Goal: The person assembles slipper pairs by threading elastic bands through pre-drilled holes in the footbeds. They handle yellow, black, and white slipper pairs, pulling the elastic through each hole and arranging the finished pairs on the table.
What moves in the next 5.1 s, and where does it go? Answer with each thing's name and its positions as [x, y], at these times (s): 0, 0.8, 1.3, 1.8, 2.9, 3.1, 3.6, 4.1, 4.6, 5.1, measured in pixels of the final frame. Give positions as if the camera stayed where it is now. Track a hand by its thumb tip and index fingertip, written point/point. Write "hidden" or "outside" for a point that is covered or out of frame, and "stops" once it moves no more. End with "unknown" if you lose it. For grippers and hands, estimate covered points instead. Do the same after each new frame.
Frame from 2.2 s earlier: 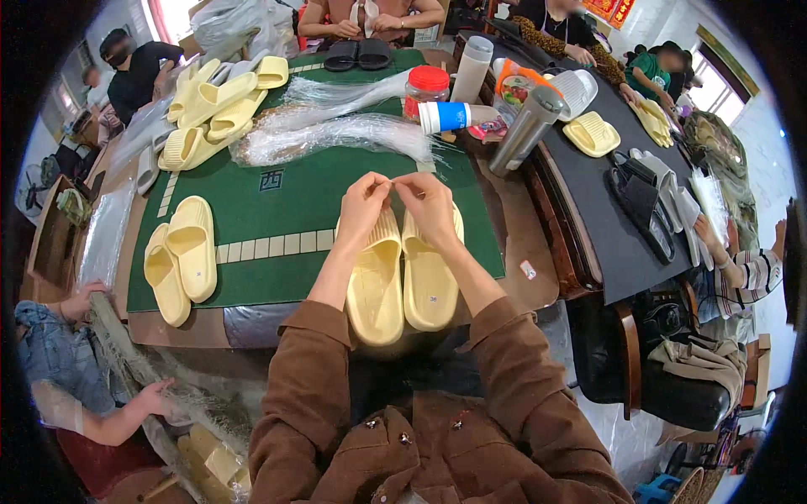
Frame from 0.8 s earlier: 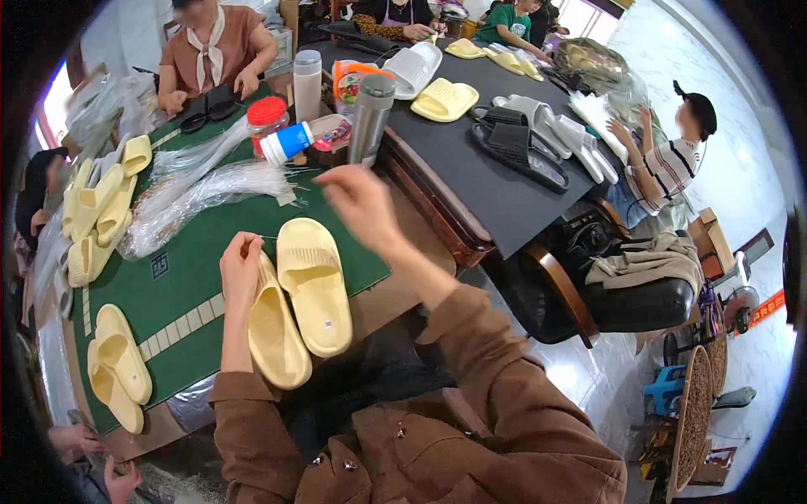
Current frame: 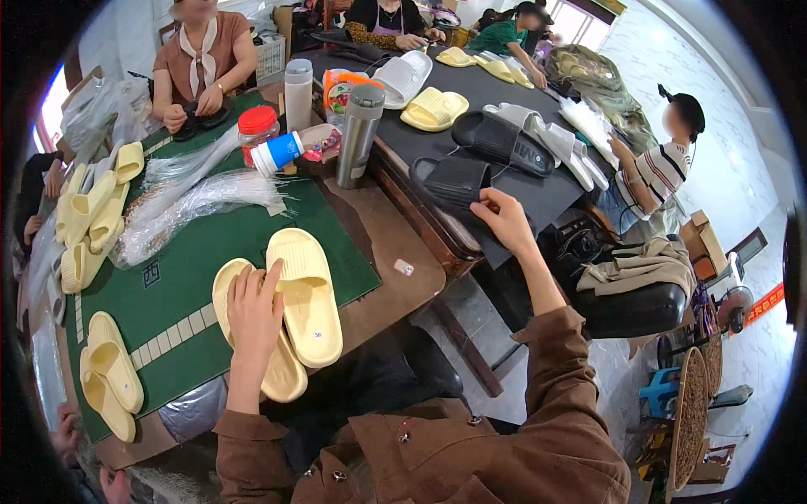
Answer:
pair of yellow slippers: [285, 312] [285, 312] [274, 307] [278, 310] [95, 387] stops
pair of black slippers: [479, 164] [479, 176] [470, 182] [433, 247] [271, 310] [251, 313] [252, 304] stops
left hand: [275, 294]/[276, 260] [273, 293]/[277, 263] [300, 341]/[287, 306] [318, 317]/[290, 292] [102, 386]/[89, 373] [156, 337]/[145, 319] [262, 326]/[230, 286] [263, 323]/[235, 285] [260, 324]/[232, 289] [259, 328]/[231, 290]
right hand: [474, 206]/[480, 201] [495, 150]/[504, 153] [487, 182]/[488, 160] [445, 227]/[456, 219] [260, 299]/[280, 295] [234, 310]/[255, 298] [302, 384]/[283, 363] outside outside [393, 234]/[383, 228]

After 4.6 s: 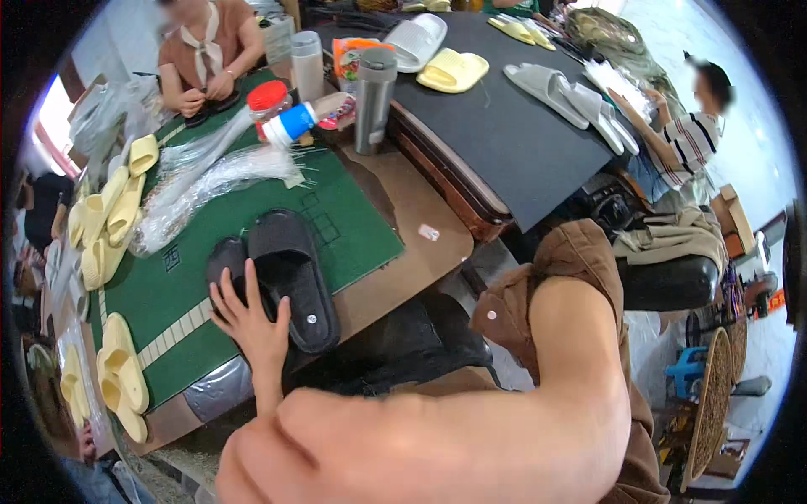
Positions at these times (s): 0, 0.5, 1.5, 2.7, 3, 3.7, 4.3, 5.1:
pair of white slippers: [415, 42] [415, 42] [389, 35] [503, 127] [500, 129] [453, 187] [375, 230] [373, 234]
left hand: [279, 298]/[246, 264] [277, 301]/[245, 265] [280, 306]/[244, 275] [279, 296]/[247, 261] [280, 298]/[248, 263] [280, 300]/[251, 263] [282, 298]/[267, 270] [313, 320]/[295, 288]
right hand: outside [408, 192]/[396, 187] [397, 61]/[412, 20] [498, 118]/[512, 102] [535, 119]/[537, 92] [467, 163]/[473, 163] [377, 216]/[400, 212] [310, 145]/[311, 142]

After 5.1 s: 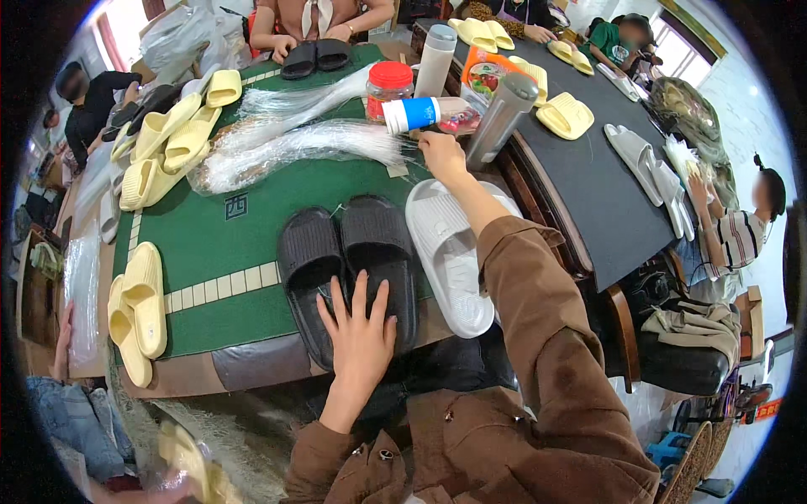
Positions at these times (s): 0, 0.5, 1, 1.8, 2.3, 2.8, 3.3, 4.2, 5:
pair of black slippers: [347, 275] [347, 275] [347, 275] [347, 275] [347, 275] [347, 275] [351, 286] [370, 294] [370, 294]
thin clear elastic band: [406, 139] [438, 143] [483, 140] [583, 233] [532, 340] [405, 253] [335, 207] [339, 196] [314, 179]
left hand: [388, 319]/[384, 283] [361, 309]/[360, 294] [346, 162]/[340, 129] [338, 154]/[341, 140] [463, 386]/[476, 372] [319, 272]/[320, 277] [323, 206]/[317, 203] [330, 191]/[324, 193] [302, 185]/[302, 194]
right hand: [422, 142]/[422, 139] [467, 122]/[463, 127] [542, 148]/[532, 142] [649, 185]/[639, 174] [634, 261]/[617, 252] [494, 189]/[478, 173] [355, 199]/[351, 199] [346, 194]/[348, 191] [315, 206]/[317, 202]

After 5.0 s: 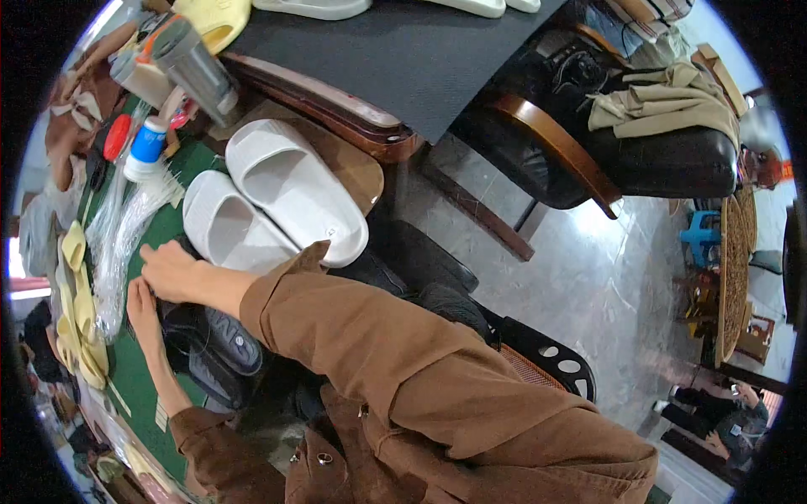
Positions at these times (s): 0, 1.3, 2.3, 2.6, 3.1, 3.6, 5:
pair of white slippers: [271, 202] [271, 202] [271, 202] [271, 202] [271, 202] [271, 202] [239, 280]
thin clear elastic band: [139, 272] [151, 277] [153, 271] [155, 267] [153, 268] [153, 267] hidden
left hand: [140, 282]/[149, 283] [143, 283]/[149, 279] [147, 277]/[150, 272] [152, 274]/[160, 274] [144, 274]/[155, 276] [138, 275]/[139, 268] [134, 362]/[126, 333]
right hand: [156, 288]/[157, 281] [161, 281]/[161, 277] [164, 275]/[166, 270] [167, 271]/[168, 268] [161, 254]/[161, 253] [234, 143]/[239, 134] [183, 226]/[186, 215]

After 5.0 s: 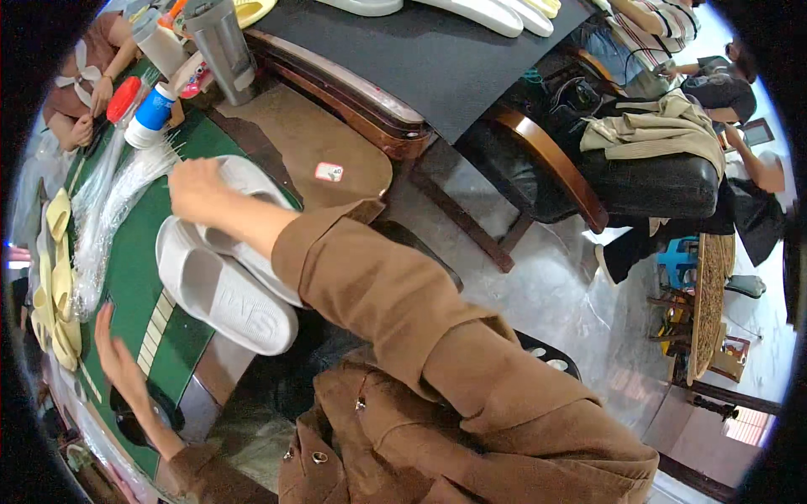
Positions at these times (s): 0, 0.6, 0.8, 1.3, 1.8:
left hand: [112, 339]/[106, 307] [137, 222]/[139, 214] [144, 219]/[147, 211] [133, 218]/[133, 215] [131, 222]/[134, 221]
right hand: [179, 201]/[183, 190] [149, 223]/[156, 211] [149, 225]/[158, 216] [155, 224]/[161, 215] [156, 228]/[161, 222]

